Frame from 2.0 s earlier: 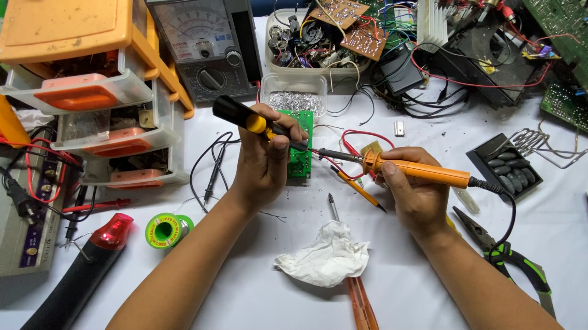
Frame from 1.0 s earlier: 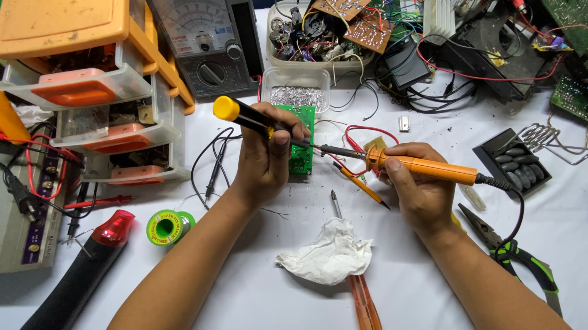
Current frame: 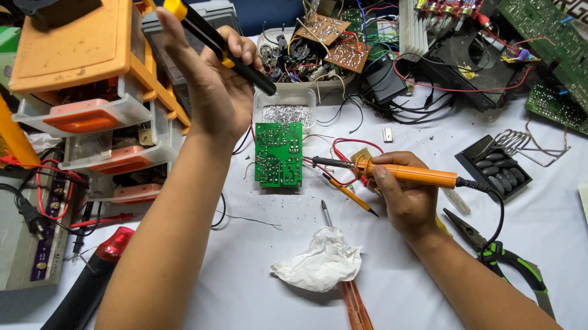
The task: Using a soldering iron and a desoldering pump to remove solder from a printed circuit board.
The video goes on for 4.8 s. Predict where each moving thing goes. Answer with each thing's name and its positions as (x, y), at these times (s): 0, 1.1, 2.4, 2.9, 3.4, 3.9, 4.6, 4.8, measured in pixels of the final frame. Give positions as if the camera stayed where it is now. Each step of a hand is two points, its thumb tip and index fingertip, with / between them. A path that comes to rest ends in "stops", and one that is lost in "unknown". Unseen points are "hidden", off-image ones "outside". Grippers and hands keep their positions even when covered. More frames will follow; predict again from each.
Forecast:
black and yellow desoldering pump: (223, 50) (232, 51) (233, 119) (236, 125) (210, 139) (217, 140) (239, 148) (240, 149)
left hand: (159, 31)/(235, 54) (220, 33)/(247, 56) (252, 132)/(248, 107) (255, 140)/(244, 100) (204, 147)/(211, 119) (196, 143)/(210, 120) (251, 160)/(251, 129) (252, 161)/(251, 129)

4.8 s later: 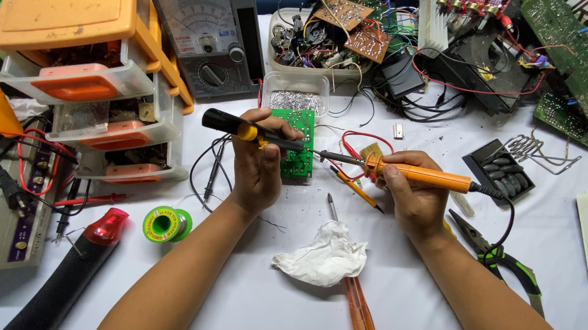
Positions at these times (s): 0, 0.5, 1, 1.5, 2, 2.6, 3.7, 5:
black and yellow desoldering pump: (256, 133) (253, 130) (252, 128) (251, 128) (251, 128) (252, 129) (265, 138) (251, 58)
left hand: (270, 146)/(269, 112) (266, 146)/(268, 112) (265, 144)/(265, 109) (263, 145)/(263, 110) (263, 143)/(265, 108) (263, 146)/(266, 112) (279, 154)/(278, 115) (261, 63)/(260, 37)
right hand: (389, 168)/(383, 161) (389, 167)/(384, 160) (390, 168)/(384, 160) (392, 167)/(387, 161) (390, 168)/(384, 162) (390, 167)/(384, 161) (391, 168)/(385, 162) (401, 163)/(396, 158)

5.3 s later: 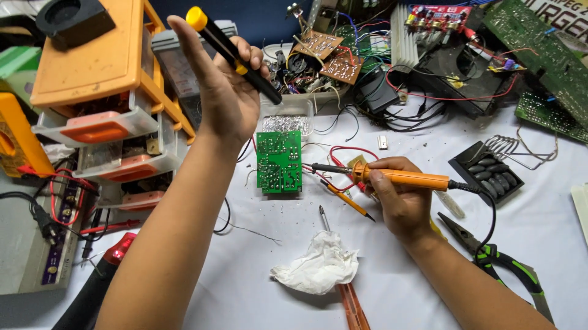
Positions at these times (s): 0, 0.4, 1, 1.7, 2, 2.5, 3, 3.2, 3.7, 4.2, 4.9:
black and yellow desoldering pump: (237, 60) (244, 59) (232, 61) (210, 70) (183, 72) (178, 101) (178, 109) (180, 109) (178, 105) (147, 109) (123, 112)
orange soldering iron: (379, 175) (379, 175) (379, 175) (379, 175) (419, 155) (319, 112) (304, 112) (305, 111) (308, 103) (307, 98) (288, 96)
left hand: (170, 37)/(240, 59) (228, 36)/(250, 55) (218, 44)/(236, 54) (193, 56)/(207, 56) (163, 61)/(172, 61) (144, 87)/(153, 87) (146, 98)/(152, 95) (146, 98)/(153, 96) (141, 94)/(148, 92) (107, 100)/(116, 99) (71, 105)/(108, 97)
right hand: (374, 172)/(372, 169) (374, 173)/(370, 168) (373, 173)/(370, 170) (375, 172)/(371, 167) (404, 158)/(409, 144) (291, 142)/(302, 133) (282, 136)/(289, 132) (283, 132)/(290, 131) (287, 127)/(293, 126) (289, 118)/(292, 120) (287, 111)/(276, 111)

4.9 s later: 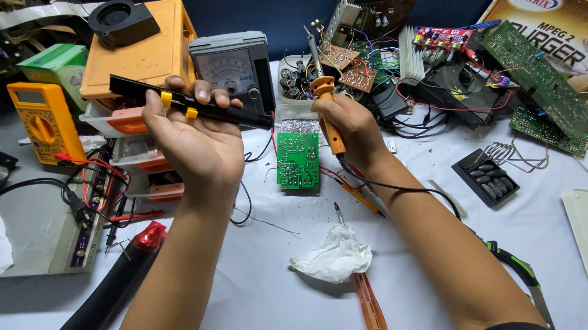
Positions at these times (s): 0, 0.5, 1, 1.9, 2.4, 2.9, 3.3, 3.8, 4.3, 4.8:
black and yellow desoldering pump: (192, 104) (225, 120) (264, 134) (244, 145) (257, 152) (260, 153) (261, 151) (262, 148) stops
orange soldering iron: (326, 99) (401, 149) (406, 167) (395, 176) (384, 180) (383, 183) (382, 184) stops
left hand: (151, 94)/(182, 89) (220, 121)/(233, 106) (265, 142)/(271, 119) (249, 152)/(253, 126) (265, 164)/(269, 137) (267, 166)/(275, 136) (269, 164)/(278, 140) (270, 161)/(278, 140) stops
right hand: (324, 112)/(315, 111) (382, 153)/(392, 138) (408, 169)/(398, 155) (397, 172)/(387, 168) (385, 178)/(378, 173) (383, 181)/(376, 175) (381, 181)/(377, 175) (377, 187)/(375, 181) stops

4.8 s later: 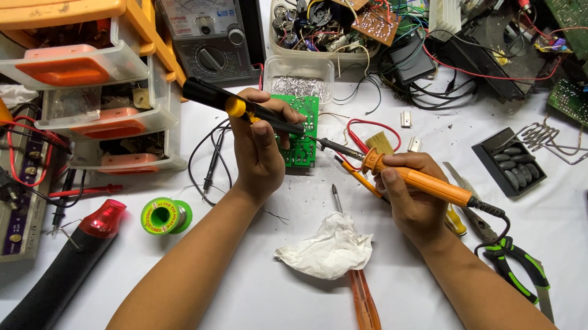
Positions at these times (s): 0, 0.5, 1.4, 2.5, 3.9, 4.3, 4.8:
black and yellow desoldering pump: (246, 109) (241, 107) (267, 88) (287, 62) (287, 69) (260, 41) outside
orange soldering iron: (392, 170) (392, 170) (393, 169) (396, 170) (397, 169) (408, 169) (405, 169)
left hand: (255, 128)/(269, 101) (253, 125)/(266, 99) (275, 106)/(286, 71) (299, 85)/(304, 68) (296, 84)/(301, 74) (276, 60)/(275, 22) outside
right hand: (390, 169)/(386, 161) (388, 170)/(384, 163) (389, 169)/(384, 162) (390, 170)/(389, 162) (391, 167)/(391, 161) (403, 165)/(400, 158) (402, 169)/(398, 160)

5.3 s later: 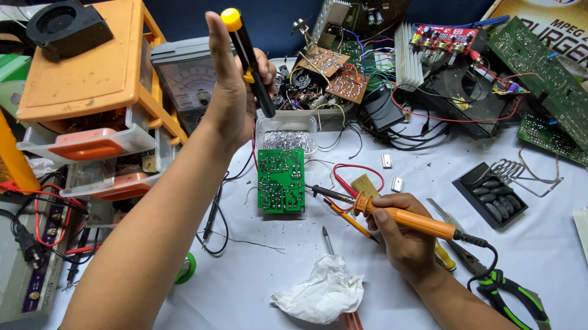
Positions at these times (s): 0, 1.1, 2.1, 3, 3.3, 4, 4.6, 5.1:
black and yellow desoldering pump: (250, 66) (240, 64) (220, 144) (226, 149) (231, 155) (235, 156) (236, 163) (239, 161)
orange soldering iron: (383, 211) (383, 211) (440, 112) (382, 155) (378, 164) (376, 175) (377, 182) (373, 183)
left hand: (211, 30)/(263, 76) (223, 46)/(251, 64) (239, 158)/(236, 140) (239, 160)/(240, 139) (249, 165)/(248, 146) (250, 169)/(252, 153) (251, 175)/(254, 157) (255, 176)/(257, 159)
right hand: (379, 212)/(374, 204) (380, 211)/(375, 203) (441, 102)/(433, 104) (381, 145)/(373, 148) (380, 155)/(370, 156) (377, 166)/(370, 169) (377, 173)/(371, 176) (373, 176)/(367, 178)

